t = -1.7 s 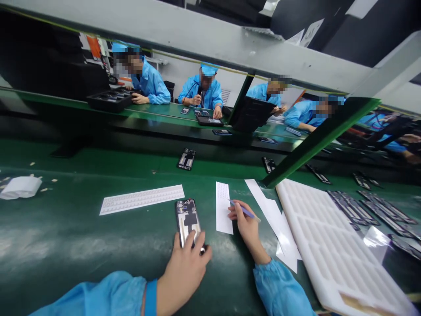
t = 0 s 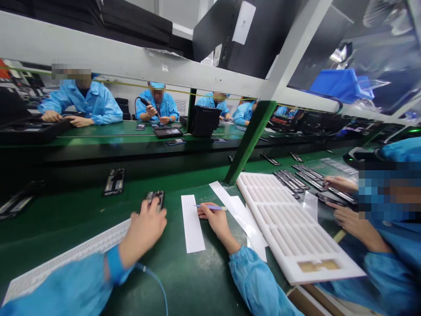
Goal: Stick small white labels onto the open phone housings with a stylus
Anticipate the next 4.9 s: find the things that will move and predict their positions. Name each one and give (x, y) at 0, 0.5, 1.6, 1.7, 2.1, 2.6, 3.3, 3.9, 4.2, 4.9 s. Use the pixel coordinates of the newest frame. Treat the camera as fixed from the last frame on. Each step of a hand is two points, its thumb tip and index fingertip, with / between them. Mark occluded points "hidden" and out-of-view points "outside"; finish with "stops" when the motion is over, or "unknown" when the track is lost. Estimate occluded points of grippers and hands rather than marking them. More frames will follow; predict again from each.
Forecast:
purple stylus: (211, 207) (210, 209) (200, 220) (185, 224) (177, 230) (179, 228) (77, 245) (67, 256) (59, 258) (186, 291)
open black phone housing: (154, 204) (159, 260) stops
left hand: (162, 216)/(164, 217) (191, 241)/(190, 224) (160, 247)/(160, 226) (153, 254)/(151, 229) (156, 260)/(155, 229) (155, 262)/(158, 237) (13, 270)/(32, 250) (31, 269)/(44, 254) (31, 269)/(43, 255) outside/(137, 307)
right hand: (202, 205)/(200, 207) (198, 206)/(198, 211) (185, 216)/(186, 217) (171, 223)/(173, 224) (161, 231)/(167, 232) (166, 226)/(170, 229) (42, 265)/(55, 263) (34, 276)/(41, 276) (18, 279)/(38, 274) (165, 292)/(167, 291)

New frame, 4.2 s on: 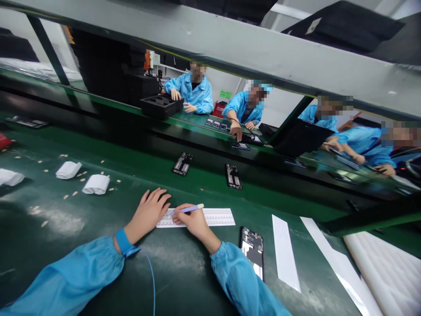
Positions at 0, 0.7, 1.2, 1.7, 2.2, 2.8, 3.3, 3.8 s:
purple stylus: (189, 209) outside outside outside outside outside outside outside
left hand: (168, 204)/(171, 198) (231, 294)/(244, 290) (242, 300)/(256, 299) (242, 301)/(255, 299) (238, 302)/(258, 298) (240, 304)/(255, 295) stops
right hand: (173, 209)/(175, 211) (276, 301)/(268, 298) (274, 300)/(267, 298) (275, 302)/(268, 299) (274, 302)/(267, 299) (272, 304)/(266, 298) (271, 303)/(264, 302) (276, 302)/(266, 299)

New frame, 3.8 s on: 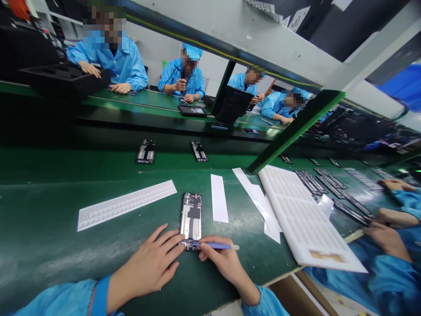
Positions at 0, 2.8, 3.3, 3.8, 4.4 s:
purple stylus: (216, 246) hidden (233, 185) stops

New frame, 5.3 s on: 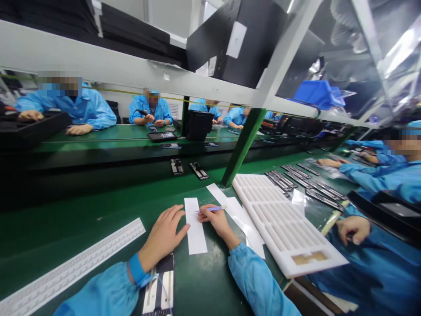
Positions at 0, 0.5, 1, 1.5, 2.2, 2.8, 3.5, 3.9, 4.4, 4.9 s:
purple stylus: (212, 209) (178, 242) (179, 240) (178, 241) (177, 242) (154, 238) (51, 285) (49, 285) stops
left hand: (186, 226)/(185, 216) (151, 283)/(152, 255) (152, 285)/(154, 257) (149, 279)/(153, 252) (149, 280)/(154, 254) (103, 299)/(111, 270) (21, 286)/(35, 267) (19, 287)/(37, 267) stops
right hand: (201, 207)/(201, 210) (160, 246)/(164, 247) (161, 245)/(165, 246) (160, 246)/(165, 248) (160, 246)/(165, 247) (133, 244)/(141, 241) (10, 308)/(28, 305) (2, 311)/(22, 308) outside/(25, 305) outside/(25, 304)

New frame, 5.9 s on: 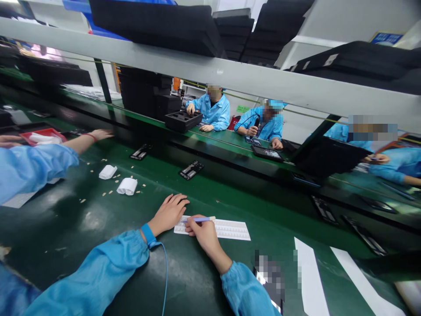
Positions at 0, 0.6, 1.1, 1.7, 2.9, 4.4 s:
purple stylus: (200, 219) (251, 259) (314, 308) (314, 292) outside outside
left hand: (184, 207)/(190, 203) (188, 214)/(191, 209) (239, 290)/(245, 276) (261, 290)/(266, 267) outside outside
right hand: (187, 216)/(187, 221) (177, 213)/(176, 217) (271, 281)/(263, 291) (296, 275)/(285, 272) outside outside

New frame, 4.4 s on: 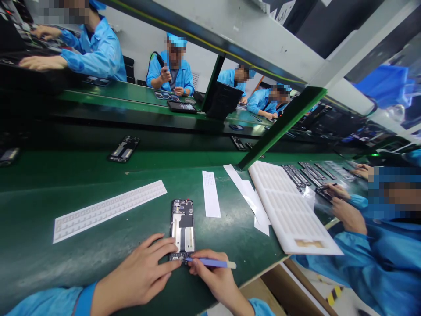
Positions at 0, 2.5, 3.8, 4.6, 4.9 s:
purple stylus: (212, 262) (229, 199) (234, 192) (225, 183) (226, 183)
open black phone housing: (182, 232) hidden (205, 144) stops
open black phone housing: (124, 148) (124, 148) (168, 177) (177, 211) (177, 211)
right hand: (193, 260)/(190, 259) (214, 193)/(210, 195) (225, 186)/(221, 189) (214, 182)/(214, 184) (214, 181)/(214, 184)

